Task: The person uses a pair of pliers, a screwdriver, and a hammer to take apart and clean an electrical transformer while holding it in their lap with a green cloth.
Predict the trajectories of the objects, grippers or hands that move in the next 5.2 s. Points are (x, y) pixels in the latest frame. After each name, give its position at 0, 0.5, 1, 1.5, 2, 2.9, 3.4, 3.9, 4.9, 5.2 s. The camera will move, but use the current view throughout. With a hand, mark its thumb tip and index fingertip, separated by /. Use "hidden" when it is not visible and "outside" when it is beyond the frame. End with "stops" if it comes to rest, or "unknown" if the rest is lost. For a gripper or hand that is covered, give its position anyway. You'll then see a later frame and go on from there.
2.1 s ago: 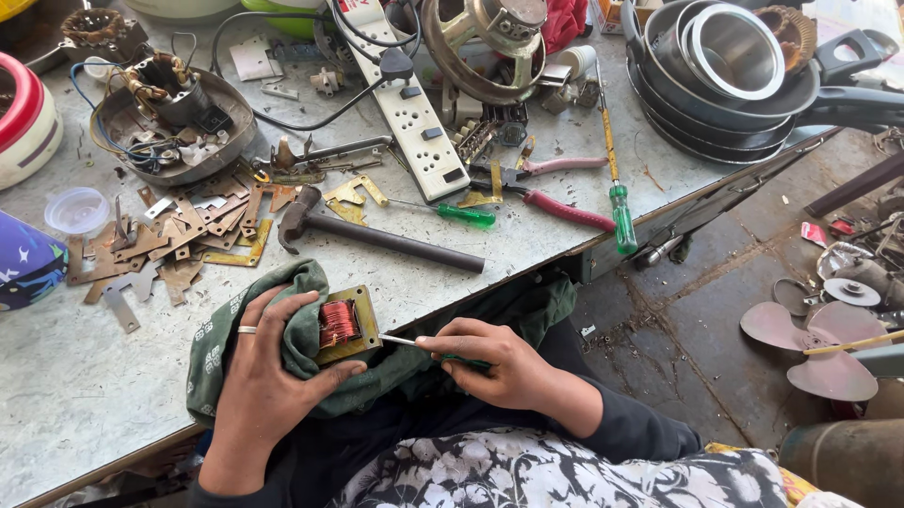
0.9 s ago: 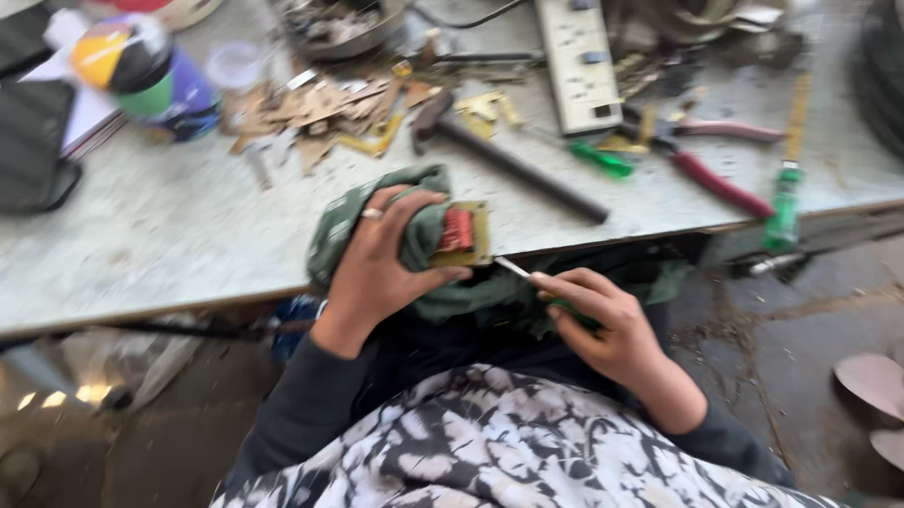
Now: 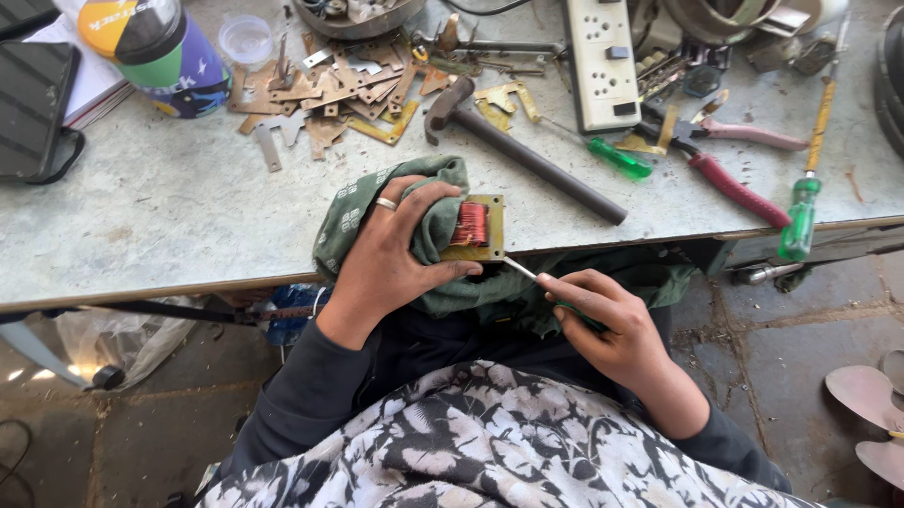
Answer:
transformer with copper coil: (473, 227) (479, 238) (478, 236) (481, 238) (486, 223) (463, 196) (462, 195) (443, 190) (501, 184) (500, 206)
green cloth: (403, 229) (409, 227) (407, 228) (409, 231) (408, 230) (391, 218) (399, 218) (396, 221) (440, 198) (436, 197)
small green screwdriver with yellow collar: (557, 292) (536, 302) (580, 253) (546, 187) stops
claw hammer: (514, 150) (514, 150) (514, 150) (514, 150) (514, 150) (561, 96) (584, 203) (608, 236) (637, 240) (633, 243)
left hand: (475, 272)/(450, 193) (475, 280)/(462, 200) (476, 284)/(466, 194) (478, 279)/(465, 195) (493, 269)/(462, 186) (458, 238)/(413, 184) (443, 227)/(412, 201) (436, 227)/(395, 152) (487, 216)/(470, 139) (460, 227)/(487, 153)
right hand: (562, 313)/(541, 276) (540, 320)/(516, 284) (570, 272)/(553, 230) (545, 184)/(542, 159) (584, 169)/(567, 133) (572, 153)/(593, 128) (591, 255)/(604, 215) (614, 287)/(628, 248) (626, 264)/(644, 214) (629, 269)/(645, 223)

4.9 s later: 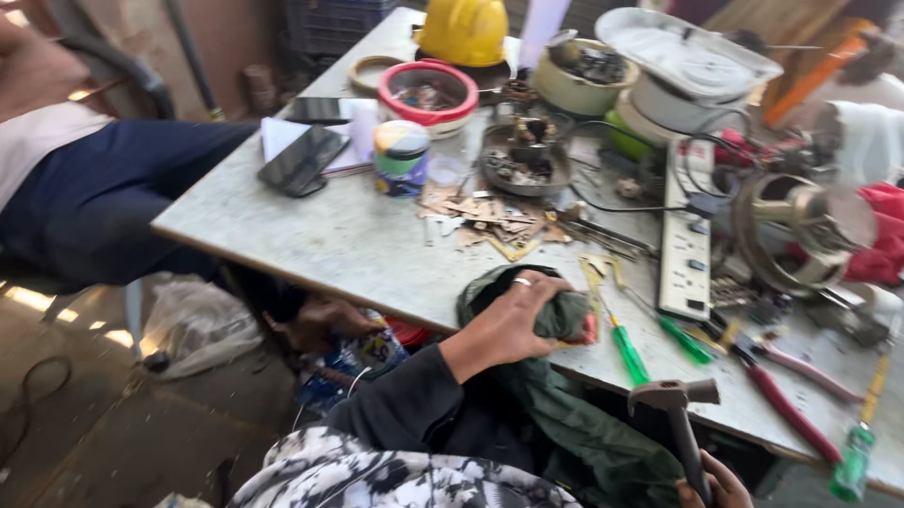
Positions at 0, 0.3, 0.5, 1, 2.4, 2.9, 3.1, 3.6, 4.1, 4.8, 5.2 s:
transformer with copper coil: (581, 326) (576, 340) (582, 341) (578, 345) (575, 363) (575, 367) (576, 340) (573, 325) (581, 324) (545, 337) (563, 339)
green cloth: (530, 317) (529, 314) (536, 323) (535, 324) (534, 337) (536, 331) (525, 320) (507, 310) (524, 327) (489, 310) (516, 321)
claw hammer: (684, 435) (679, 437) (672, 448) (704, 431) (655, 441) (706, 409) (684, 381) (652, 332) (665, 358) stops
left hand: (560, 347)/(569, 285) (537, 345)/(580, 297) (549, 374)/(568, 307) (568, 369)/(558, 299) (555, 389)/(566, 324) (564, 380)/(569, 316) (569, 344)/(550, 287) (546, 351)/(511, 280) (561, 357)/(542, 289) (515, 318)/(504, 282) (538, 382)/(533, 276)
right hand: (668, 457)/(695, 416) (670, 463)/(694, 424) outside/(687, 468) (670, 481)/(706, 440) (666, 499)/(668, 447) (694, 458)/(716, 397) (674, 421)/(700, 370) (653, 365)/(655, 326) (598, 371)/(611, 327) (553, 375)/(575, 347) (556, 362)/(576, 339)

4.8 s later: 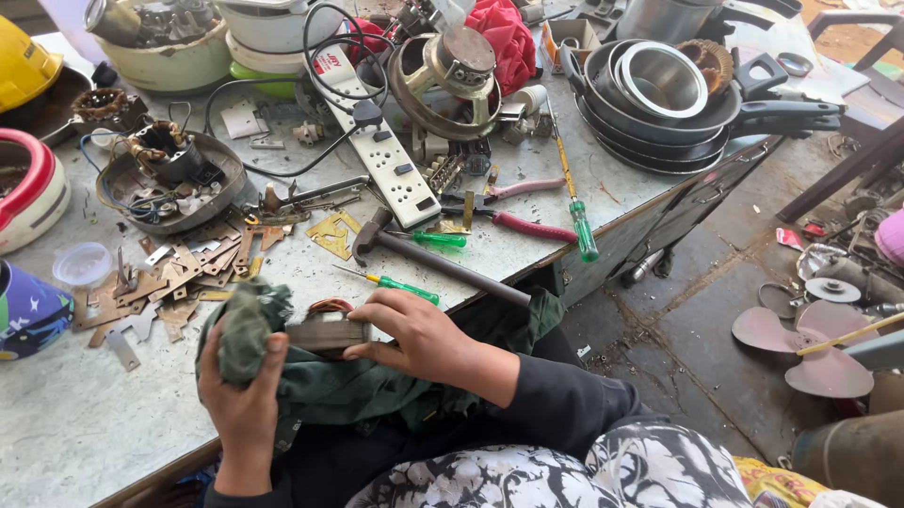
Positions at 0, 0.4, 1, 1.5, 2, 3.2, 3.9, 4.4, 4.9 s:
transformer with copper coil: (326, 330) (337, 321) (342, 325) (338, 337) (335, 330) (335, 332) (344, 353) stops
green cloth: (257, 353) (284, 344) (291, 345) (288, 345) (287, 334) (285, 344) (299, 356) stops
claw hammer: (428, 260) (428, 260) (428, 260) (428, 260) (428, 260) (410, 242) (442, 322) (490, 318) (434, 345)
left hand: (286, 338)/(251, 313) (352, 372)/(263, 291) (361, 359)/(276, 300) (353, 369)/(264, 287) (359, 378)/(286, 286) (367, 367)/(270, 294) (359, 388)/(308, 310) stops
right hand: (359, 355)/(355, 316) (347, 347)/(350, 310) (351, 357)/(344, 315) (385, 343)/(376, 287) (426, 301)/(421, 271) (444, 269)/(430, 238) (489, 358)/(466, 327) (512, 356)/(475, 335) (499, 356)/(462, 334)

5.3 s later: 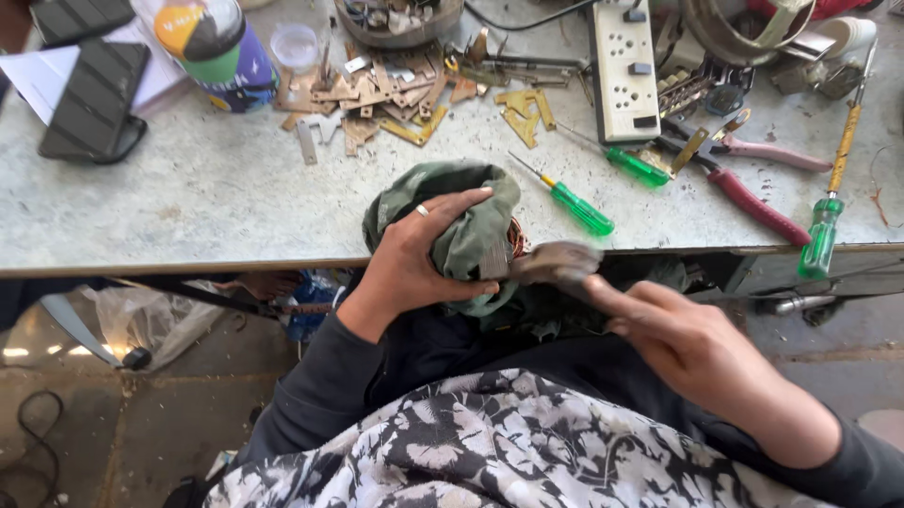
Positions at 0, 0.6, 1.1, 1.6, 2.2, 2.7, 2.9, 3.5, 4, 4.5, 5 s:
transformer with copper coil: (501, 251) (485, 214) (476, 220) (472, 184) (489, 208) (472, 206) (483, 211) stops
green cloth: (452, 229) (436, 213) (419, 218) (421, 211) (425, 217) (409, 215) (424, 221) (430, 226) stops
small green screwdriver with yellow collar: (562, 195) (562, 195) (562, 195) (562, 195) (563, 195) (600, 223) (557, 262) (566, 280) (559, 284) (548, 241) (536, 219)
claw hammer: (582, 282) (609, 175) stops
left hand: (494, 284)/(486, 189) (487, 246)/(443, 186) (402, 214)/(408, 180) (450, 237)/(398, 144) (458, 253)/(432, 156) (435, 252)/(400, 135) (456, 266)/(450, 142) (461, 256)/(440, 168) stops
right hand: (635, 337)/(603, 281) (622, 189)/(587, 146) (463, 266)/(484, 195) (496, 236)/(474, 202) (555, 234)/(550, 200) (603, 244)/(591, 203) (548, 277)/(542, 237) (563, 293)/(547, 256) (557, 293)/(539, 259) (554, 255)/(538, 211) (501, 261)/(520, 181)

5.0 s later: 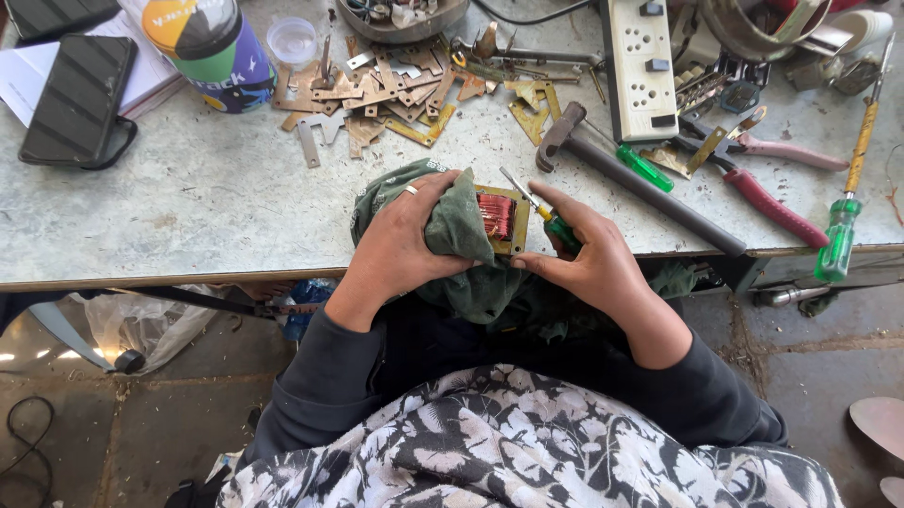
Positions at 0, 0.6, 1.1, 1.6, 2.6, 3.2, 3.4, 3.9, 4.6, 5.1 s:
transformer with copper coil: (497, 220) (497, 221) (500, 219) (495, 219) (502, 219) (507, 214) (508, 220) (509, 218) (507, 217) (515, 206)
small green screwdriver with yellow collar: (552, 223) (552, 223) (547, 236) (538, 207) (582, 288) (594, 283) (601, 279) (623, 270) (566, 242) (564, 218)
yellow metal lamination plate: hidden hidden hidden (507, 216) (568, 75) stops
left hand: (476, 262)/(458, 171) (471, 266)/(470, 180) (472, 265)/(462, 179) (466, 269)/(455, 185) (472, 272)/(462, 176) (482, 275)/(471, 187) (476, 275)/(477, 190) (482, 281)/(467, 188) (421, 232)/(420, 160) (493, 288)/(477, 165)
right hand: (516, 267)/(536, 183) (517, 264)/(531, 196) (526, 257)/(534, 201) (519, 229)/(523, 175) (573, 306)/(558, 259) (585, 297)/(567, 252) (594, 299)/(568, 258) (613, 292)/(604, 243) (541, 256)/(561, 234) (547, 230)/(558, 203)

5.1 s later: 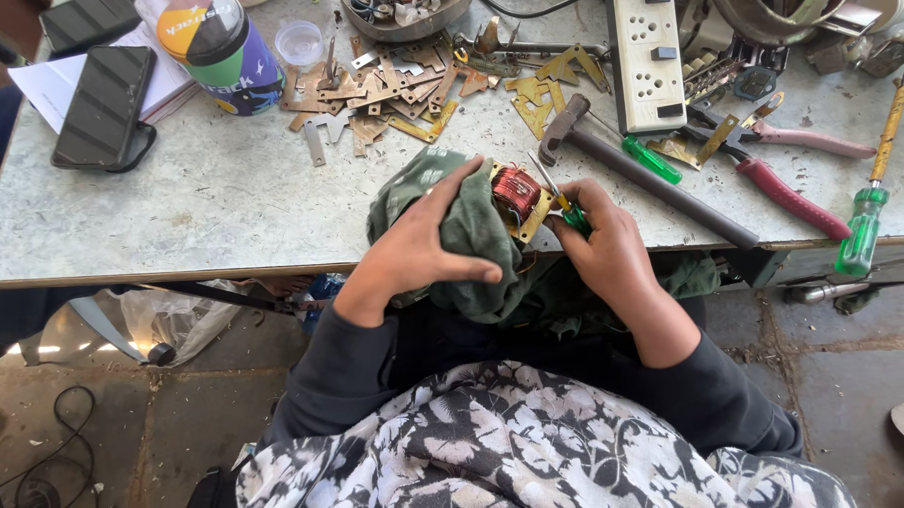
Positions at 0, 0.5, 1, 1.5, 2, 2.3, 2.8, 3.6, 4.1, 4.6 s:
transformer with copper coil: (517, 199) (519, 202) (520, 205) (522, 215) (520, 209) (519, 209) (524, 217) (527, 216) (535, 221) (541, 216)
green cloth: (455, 230) (469, 229) (470, 230) (470, 241) (473, 241) (470, 237) (478, 245) (479, 246) (487, 252) (498, 252)
small green screwdriver with yellow collar: (568, 210) (584, 229) (584, 281) (651, 244) (583, 291) (583, 290) (581, 290) (593, 292) (595, 297) (583, 283)
left hand: (494, 281)/(478, 159) (512, 259)/(490, 172) (515, 258)/(481, 177) (523, 263)/(484, 186) (522, 266)/(479, 188) (528, 266)/(478, 187) (526, 273)/(485, 204) (530, 281)/(486, 206) (544, 279)/(495, 208) (554, 272)/(502, 216)
right hand: (551, 223)/(562, 195) (566, 243)/(570, 199) (577, 307)/(560, 251) (641, 254)/(640, 202) (582, 316)/(565, 257) (579, 315)/(562, 255) (589, 314)/(559, 253) (589, 313)/(577, 252) (593, 314)/(581, 258) (583, 307)/(578, 251)

